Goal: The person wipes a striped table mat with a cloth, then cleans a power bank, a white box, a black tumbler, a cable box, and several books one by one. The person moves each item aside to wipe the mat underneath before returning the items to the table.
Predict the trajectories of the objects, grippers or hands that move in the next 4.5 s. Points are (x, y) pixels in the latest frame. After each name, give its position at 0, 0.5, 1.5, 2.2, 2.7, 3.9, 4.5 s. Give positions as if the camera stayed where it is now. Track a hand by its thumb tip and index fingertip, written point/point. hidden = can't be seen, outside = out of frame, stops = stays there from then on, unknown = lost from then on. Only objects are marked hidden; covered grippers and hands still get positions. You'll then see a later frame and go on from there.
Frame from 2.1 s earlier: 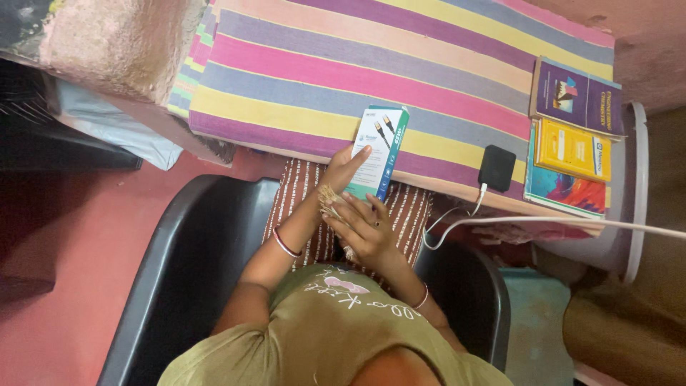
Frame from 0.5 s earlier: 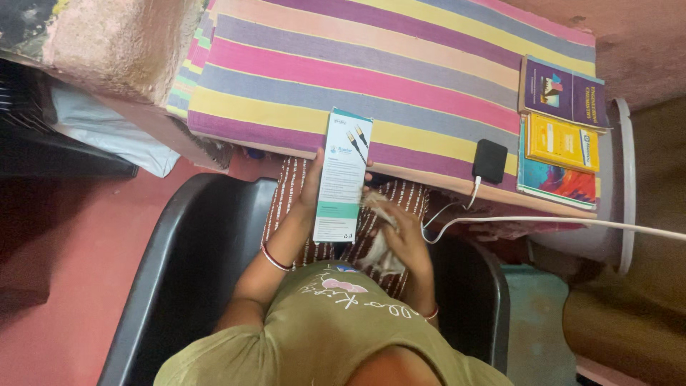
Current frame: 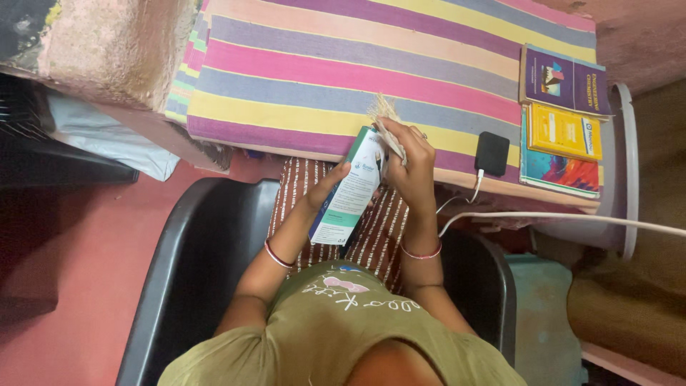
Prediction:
white and blue cable box: (349, 188) (367, 151) (368, 187) (332, 140) (336, 151) outside outside
beige wiping cloth: (386, 123) (345, 205) (391, 182) (347, 212) (366, 174) (307, 21) (310, 16)
left hand: (347, 163)/(375, 160) (343, 138)/(378, 140) (364, 158)/(372, 151) (317, 117)/(331, 112) (320, 131)/(331, 124) (311, 113)/(292, 99) (314, 111)/(299, 94)
right hand: (393, 142)/(380, 119) (320, 218)/(315, 199) (379, 188)/(385, 167) (350, 227)/(344, 208) (340, 187)/(354, 160) (282, 33)/(314, 7) (288, 28)/(319, 2)

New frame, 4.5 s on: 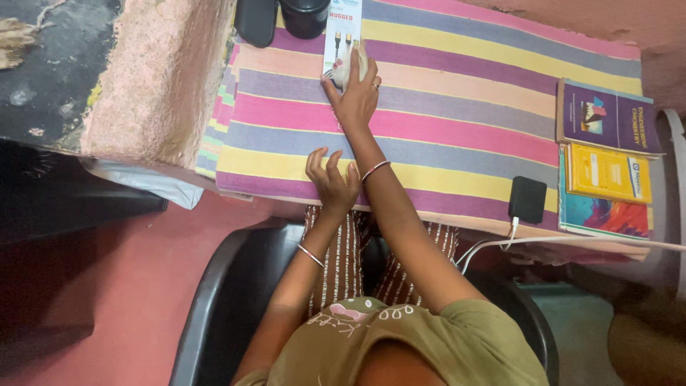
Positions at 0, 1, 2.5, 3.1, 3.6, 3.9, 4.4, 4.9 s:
beige wiping cloth: (346, 68) (547, 202) (387, 204) (411, 120) (386, 199) (439, 121) (427, 183) (369, 190)
purple Engineering Chemistry book: (609, 118) (609, 118) (419, 155) (405, 167) (412, 160) (399, 162) (411, 169) (438, 165)
left hand: (351, 164)/(337, 150) (353, 159)/(345, 151) (362, 157)/(353, 145) (349, 156)/(350, 153) (341, 154)/(345, 149) (346, 153)/(348, 150) (385, 172)/(362, 164) (451, 240)/(459, 203)
right hand: (325, 80)/(355, 54) (587, 182)/(604, 184) (401, 204)/(398, 186) (400, 133)/(408, 108) (349, 193)/(364, 156) (426, 119)/(451, 107) (406, 193)/(426, 175) (437, 208)/(434, 189)

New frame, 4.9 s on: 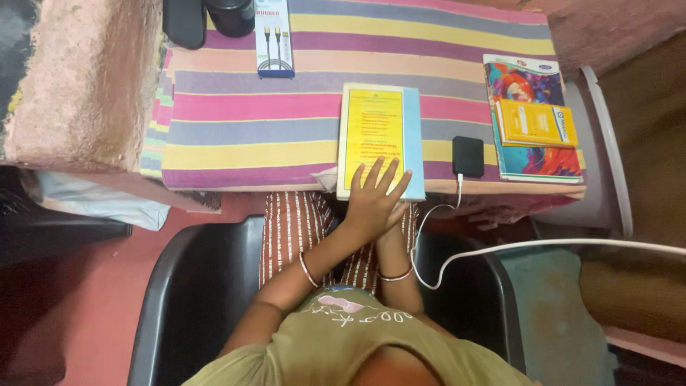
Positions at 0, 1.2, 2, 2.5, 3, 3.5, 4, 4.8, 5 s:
beige wiping cloth: (328, 179) (379, 157) (374, 235) (349, 235) (375, 215) (252, 149) (248, 143) (223, 149) (227, 148)
purple Engineering Chemistry book: (381, 140) (370, 155) (372, 155) (371, 154) (383, 152) (200, 106) (206, 113) stops
left hand: (405, 208)/(404, 171) (334, 207)/(324, 174) (341, 206)/(325, 174) (339, 206)/(325, 173) (339, 202)/(325, 172) stops
right hand: (393, 185)/(389, 169) (382, 133)/(400, 116) (390, 203)/(392, 198) (367, 196)/(368, 191) (401, 185)/(410, 171) (244, 159)/(213, 142) (218, 155)/(204, 136) (208, 164)/(202, 135) (209, 172)/(204, 139)

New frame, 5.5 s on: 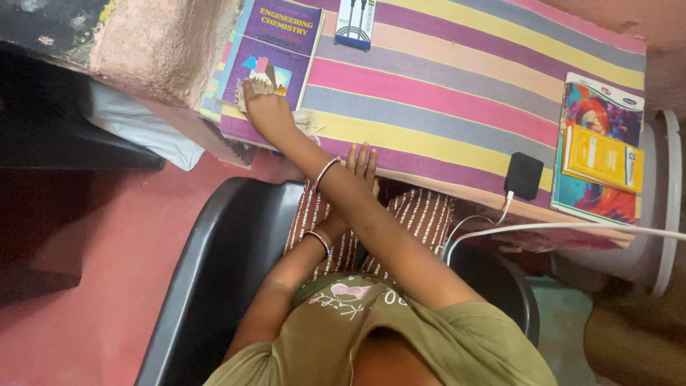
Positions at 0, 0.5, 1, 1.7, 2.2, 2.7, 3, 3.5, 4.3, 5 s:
beige wiping cloth: (268, 99) (283, 111) (307, 119) (347, 140) (331, 130) (333, 132) (331, 136) (540, 142) (558, 172) (561, 176)
left hand: (377, 180)/(373, 148) (380, 180)/(379, 149) (385, 178)/(379, 150) (322, 128)/(310, 111) (294, 100)/(255, 59) (294, 102)/(257, 58) (293, 100)/(255, 57) (437, 177)/(444, 153) stops
right hand: (252, 106)/(251, 76) (268, 123)/(258, 93) (304, 124)/(290, 104) (320, 131)/(312, 113) (318, 134)/(319, 119) (321, 134)/(326, 124) (322, 139)/(326, 134) (562, 130)/(557, 130) (569, 144)/(603, 151) (567, 144)/(604, 148)

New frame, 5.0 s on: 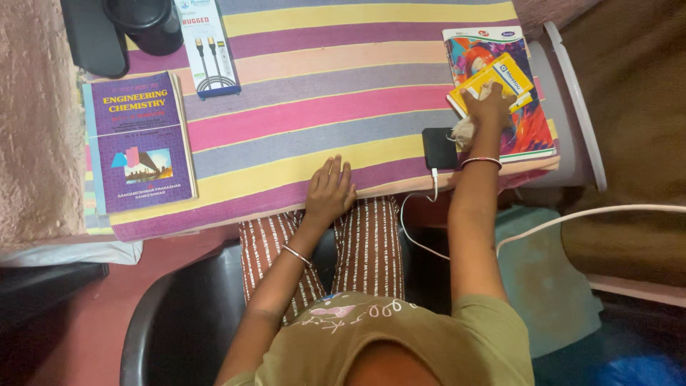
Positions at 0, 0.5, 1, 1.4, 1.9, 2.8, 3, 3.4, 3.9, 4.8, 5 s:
beige wiping cloth: (469, 124) (375, 116) (304, 188) (289, 171) (289, 178) (336, 132) (337, 129) (338, 132) (345, 134) (306, 224) (330, 194)
yellow Meetoo packet: (492, 89) (372, 75) (297, 155) (309, 175) (307, 161) (300, 158) (301, 155) (301, 160) (272, 145) (312, 202) (328, 239)
yellow Meetoo packet: hidden (396, 68) (319, 142) (312, 135) stops
left hand: (353, 183)/(346, 163) (349, 186)/(341, 167) (288, 184)/(277, 172) (275, 184)/(272, 172) (278, 185)/(273, 172) (314, 199)/(278, 155) (315, 200)/(277, 155) (312, 203)/(283, 153) (267, 190)/(276, 159) (291, 227)/(317, 207) (315, 258)/(338, 224)
right hand: (461, 94)/(496, 83) (349, 100)/(371, 67) (294, 171)/(301, 149) (280, 172)/(279, 149) (289, 184)/(280, 155) (341, 110)/(333, 99) (344, 107)/(335, 95) (344, 110)/(334, 100) (359, 120)/(350, 101) (308, 224)/(284, 204) (340, 193)/(315, 174)

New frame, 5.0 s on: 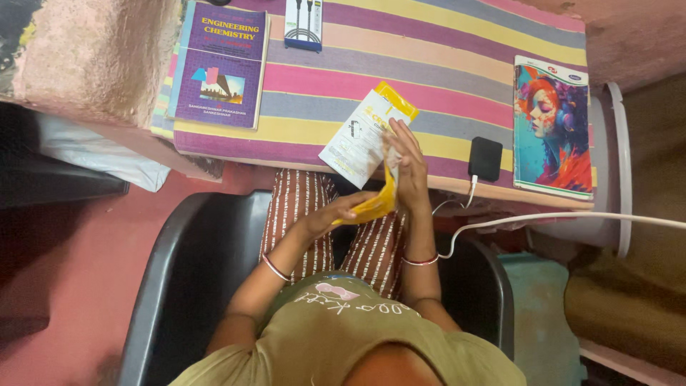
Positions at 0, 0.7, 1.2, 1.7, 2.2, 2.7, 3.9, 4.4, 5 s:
beige wiping cloth: (392, 159) (437, 159) (420, 179) (430, 180) (429, 169) (429, 169) (430, 168) (433, 168) (365, 115)
yellow Meetoo packet: (373, 202) (422, 146) (404, 148) (417, 141) (312, 90) (293, 90) stops
left hand: (356, 215)/(382, 194) (400, 196)/(407, 143) (389, 200)/(381, 146) (399, 184)/(399, 139) (337, 134)/(302, 104) (324, 129)/(284, 106) (318, 140)/(287, 110) (323, 151)/(306, 125) (333, 168)/(328, 156)
right hand: (404, 158)/(383, 137) (433, 164)/(445, 152) (423, 151)/(427, 134) (450, 165)/(450, 156) (441, 164)/(441, 157) (439, 164)/(440, 158) (440, 164)/(442, 156) (453, 153)/(452, 143) (361, 112)/(364, 91)

